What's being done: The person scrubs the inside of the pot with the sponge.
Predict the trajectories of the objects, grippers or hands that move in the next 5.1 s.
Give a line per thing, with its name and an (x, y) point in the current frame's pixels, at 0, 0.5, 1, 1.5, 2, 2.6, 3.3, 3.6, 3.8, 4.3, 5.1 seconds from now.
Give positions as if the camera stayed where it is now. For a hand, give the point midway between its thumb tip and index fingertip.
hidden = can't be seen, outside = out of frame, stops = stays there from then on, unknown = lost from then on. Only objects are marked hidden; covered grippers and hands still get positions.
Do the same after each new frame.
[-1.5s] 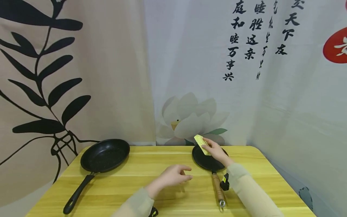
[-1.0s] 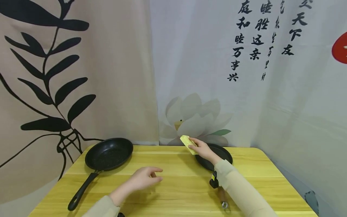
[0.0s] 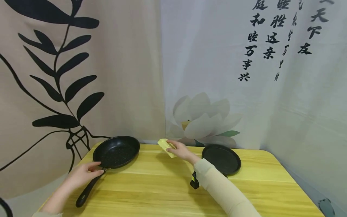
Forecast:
yellow sponge: (166, 147) (156, 149) (151, 150) (152, 150) (156, 153) (155, 155) (167, 158) (175, 158) (179, 157) (190, 157) (192, 157)
deep black frying pan with black handle: (117, 152) (116, 152) (120, 152) (130, 153) (138, 154) (143, 156) (158, 158) (164, 159) (168, 159) (176, 159) (178, 159)
left hand: (100, 167) (95, 177) (101, 179) (113, 179) (124, 182) (129, 185) (144, 186) (153, 188) (160, 189) (174, 187) (178, 189)
right hand: (163, 144) (153, 146) (149, 148) (149, 149) (152, 152) (152, 155) (164, 159) (171, 159) (176, 158) (186, 156) (188, 157)

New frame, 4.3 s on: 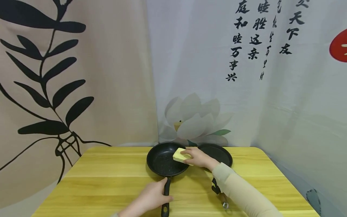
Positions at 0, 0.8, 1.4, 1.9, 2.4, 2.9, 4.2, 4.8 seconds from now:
yellow sponge: (182, 157) (184, 157) (184, 159) (184, 162) (183, 165) (182, 166) (175, 169) (172, 169)
right hand: (179, 157) (180, 158) (180, 160) (179, 163) (179, 165) (177, 167) (170, 169) (167, 169)

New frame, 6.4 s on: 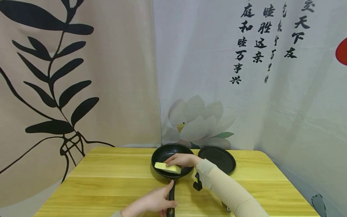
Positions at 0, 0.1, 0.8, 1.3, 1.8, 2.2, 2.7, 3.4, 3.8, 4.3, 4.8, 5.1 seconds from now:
yellow sponge: (168, 168) (167, 167) (163, 165) (162, 162) (162, 158) (161, 155) (162, 154) (166, 153) (170, 151) (177, 150) (180, 150) (180, 150)
right hand: (162, 165) (161, 164) (157, 160) (156, 158) (156, 155) (157, 154) (158, 154) (162, 156) (166, 154) (173, 153) (176, 152) (177, 152)

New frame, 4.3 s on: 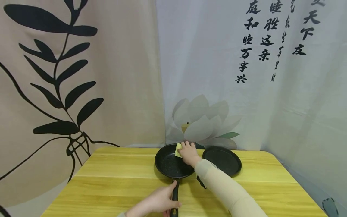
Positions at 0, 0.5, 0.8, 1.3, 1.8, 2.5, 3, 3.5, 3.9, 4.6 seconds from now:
yellow sponge: (181, 151) (184, 150) (184, 150) (187, 151) (190, 154) (193, 162) (193, 165) (192, 168) (190, 169) (186, 169)
right hand: (177, 153) (180, 153) (181, 153) (185, 154) (188, 157) (191, 161) (191, 165) (187, 168) (183, 170) (181, 168)

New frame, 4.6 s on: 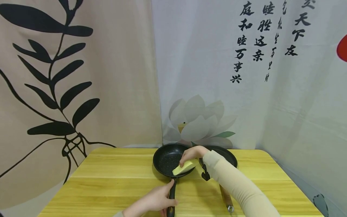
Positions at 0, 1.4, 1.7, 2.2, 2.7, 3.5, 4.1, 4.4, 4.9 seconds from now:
yellow sponge: (183, 168) (166, 166) (164, 164) (162, 160) (164, 158) (167, 159) stops
right hand: (178, 167) (159, 163) (157, 160) (155, 155) (156, 154) (158, 158) (160, 160) stops

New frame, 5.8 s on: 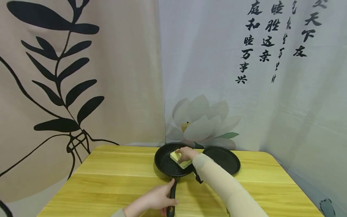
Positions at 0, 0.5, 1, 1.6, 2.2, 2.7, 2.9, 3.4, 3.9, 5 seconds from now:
yellow sponge: (181, 159) (181, 161) (179, 164) (177, 166) (172, 167) (170, 166) (169, 165) (168, 164) (169, 161) (174, 158)
right hand: (173, 157) (173, 160) (172, 163) (169, 166) (165, 168) (163, 167) (162, 166) (162, 164) (162, 162) (168, 157)

